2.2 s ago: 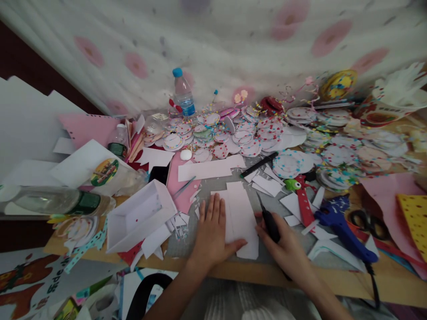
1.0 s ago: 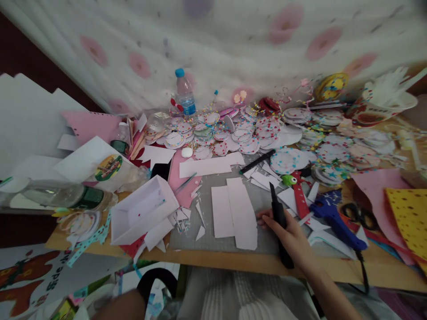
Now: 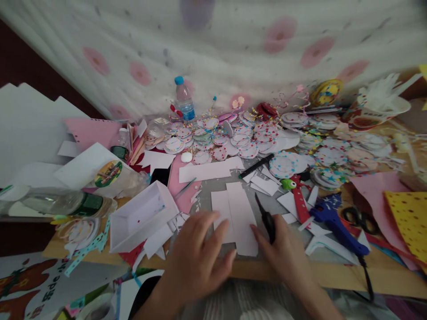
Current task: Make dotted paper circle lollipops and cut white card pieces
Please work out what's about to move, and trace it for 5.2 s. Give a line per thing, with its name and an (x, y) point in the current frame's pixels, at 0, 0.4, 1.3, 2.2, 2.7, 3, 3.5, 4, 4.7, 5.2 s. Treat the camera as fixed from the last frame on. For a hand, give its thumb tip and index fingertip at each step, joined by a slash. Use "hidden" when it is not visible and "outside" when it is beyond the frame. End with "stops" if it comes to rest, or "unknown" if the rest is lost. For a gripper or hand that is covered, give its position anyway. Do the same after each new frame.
black utility knife: (270, 227) (266, 217) (276, 211) (265, 205) stops
short rectangular white card strip: (222, 212) (223, 213) (214, 211) (208, 211) (224, 220) (225, 221) (224, 223) (224, 222) (223, 230) (223, 230)
long white card strip with uneven edge: (243, 218) (243, 218) (243, 218) (264, 210) (245, 218) (244, 216) (244, 217) (244, 216) (244, 224) (244, 224)
open white box: (143, 217) (143, 217) (143, 217) (143, 217) (143, 217) (143, 217) (143, 217) (143, 217) (146, 215) (112, 247)
left hand: (229, 242)/(226, 218) (232, 246)/(227, 217) (183, 217)/(186, 209) (198, 234)/(206, 220) (235, 253)/(234, 233) (238, 260)/(224, 205) (232, 255)/(225, 207) (231, 253)/(226, 208) (167, 228)/(152, 189) (117, 251)/(101, 217)
right hand: (254, 224)/(264, 225) (247, 217)/(254, 211) (272, 217)/(275, 203) (311, 220)/(297, 217) (256, 259)/(244, 241) (249, 251)/(242, 227) (247, 249)/(239, 226) (246, 248)/(239, 226) (243, 233)/(237, 227) (211, 208)/(200, 207)

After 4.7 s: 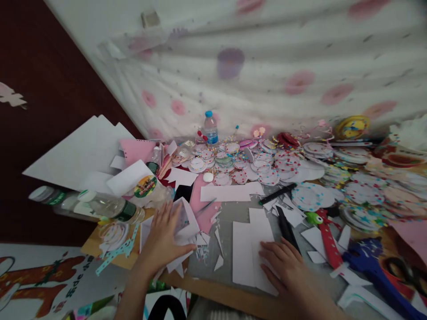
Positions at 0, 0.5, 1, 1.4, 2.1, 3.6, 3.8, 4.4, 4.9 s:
short rectangular white card strip: (244, 253) (244, 253) (244, 253) (244, 253) (247, 252) (231, 244) (232, 245) (226, 235) (237, 244)
open white box: (172, 228) (140, 252) (143, 238) stops
wide jagged white card piece: (182, 178) (182, 178) (179, 178) (202, 179) (269, 239) (252, 239) (251, 240) (259, 235) (259, 240)
left hand: (191, 243)/(181, 204) (148, 257)/(139, 223) (152, 240)/(144, 221) (166, 255)/(168, 242) (244, 251)/(239, 245) (242, 274)/(232, 225) (242, 283)/(231, 224) (234, 274)/(232, 230) (246, 285)/(241, 237)
right hand: (265, 263)/(258, 255) (234, 231)/(224, 228) (180, 188)/(180, 180) (208, 186)/(206, 186) (277, 259)/(275, 250) (254, 266)/(246, 235) (254, 270)/(246, 235) (258, 264)/(253, 232) (261, 270)/(253, 237)

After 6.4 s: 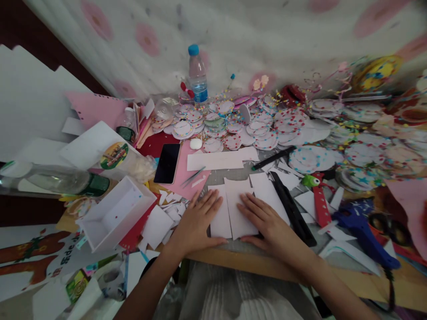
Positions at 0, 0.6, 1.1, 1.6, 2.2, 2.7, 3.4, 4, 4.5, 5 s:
short rectangular white card strip: (220, 212) (220, 210) (220, 215) (220, 217) (220, 217) (220, 217) (233, 222) (233, 220) (234, 218) (235, 216)
long white card strip with uneven edge: (270, 198) (270, 198) (270, 198) (270, 198) (270, 198) (270, 198) (258, 211) (252, 205) stops
wide jagged white card piece: (242, 207) (241, 206) (241, 207) (258, 211) (195, 180) (148, 124) stops
left hand: (227, 242)/(224, 199) (229, 241)/(225, 198) (229, 246)/(226, 203) (229, 232)/(214, 190) (169, 188)/(167, 184) (216, 206)/(209, 180) (237, 257)/(234, 202) (237, 252)/(234, 201) (236, 247)/(234, 198) (240, 245)/(235, 196)
right hand: (244, 233)/(238, 206) (242, 233)/(237, 204) (242, 234)/(237, 205) (296, 229)/(264, 209) (296, 216)/(268, 216) (277, 224)/(265, 210) (268, 236)/(254, 212) (251, 229)/(245, 208) stops

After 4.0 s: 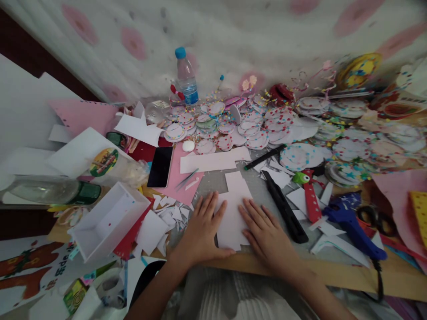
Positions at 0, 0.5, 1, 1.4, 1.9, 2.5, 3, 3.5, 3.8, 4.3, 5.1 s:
short rectangular white card strip: (227, 221) (228, 219) (229, 218) (229, 217) (229, 216) (229, 217) (213, 201) stops
left hand: (232, 253)/(227, 202) (231, 248)/(227, 199) (235, 246)/(228, 197) (239, 245)/(228, 196) (238, 246)/(229, 197) (240, 252)/(229, 197) (211, 240)/(215, 220) (235, 245)/(237, 230) (235, 244)/(237, 230) (236, 244)/(238, 230) (228, 211)/(230, 219)
right hand: (245, 229)/(239, 208) (246, 230)/(239, 208) (247, 230)/(239, 209) (247, 230)/(238, 209) (247, 231)/(239, 209) (251, 230)/(245, 205) (277, 221)/(270, 207) (267, 213)/(261, 202) (266, 208)/(258, 199) (261, 201)/(254, 193) (253, 220)/(245, 219)

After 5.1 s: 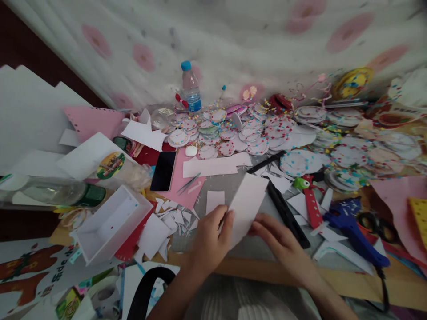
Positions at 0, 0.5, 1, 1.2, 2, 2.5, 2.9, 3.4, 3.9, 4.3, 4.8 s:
black utility knife: (286, 212) (286, 209) (293, 237) (282, 235) (266, 225) (266, 226) (263, 222) (293, 215) (268, 227) (264, 222) (266, 225)
right hand: (254, 223)/(247, 222) (281, 211)/(280, 201) (279, 229)/(273, 218) (269, 235)/(263, 226) (266, 231)/(264, 232) (269, 235)/(269, 239) (264, 229)/(263, 233) (285, 221)/(286, 216) (267, 231)/(263, 228) (262, 227)/(262, 229) (267, 234)/(267, 238)

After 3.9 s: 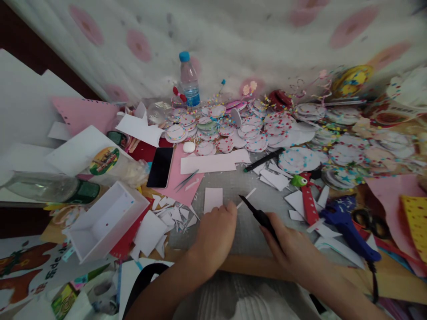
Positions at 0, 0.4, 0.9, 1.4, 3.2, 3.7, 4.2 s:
black utility knife: (266, 224) (262, 219) (264, 223) (262, 220) (248, 205) stops
long white card strip with uneven edge: (240, 204) (239, 204) (238, 203) (239, 203) (230, 218) stops
left hand: (225, 215)/(230, 216) (224, 214)/(230, 216) (224, 215)/(230, 216) (225, 215)/(231, 218) (302, 255)/(289, 243) stops
right hand: (264, 228)/(261, 225) (260, 225)/(260, 226) (264, 231)/(264, 235) (263, 229)/(263, 232) unknown

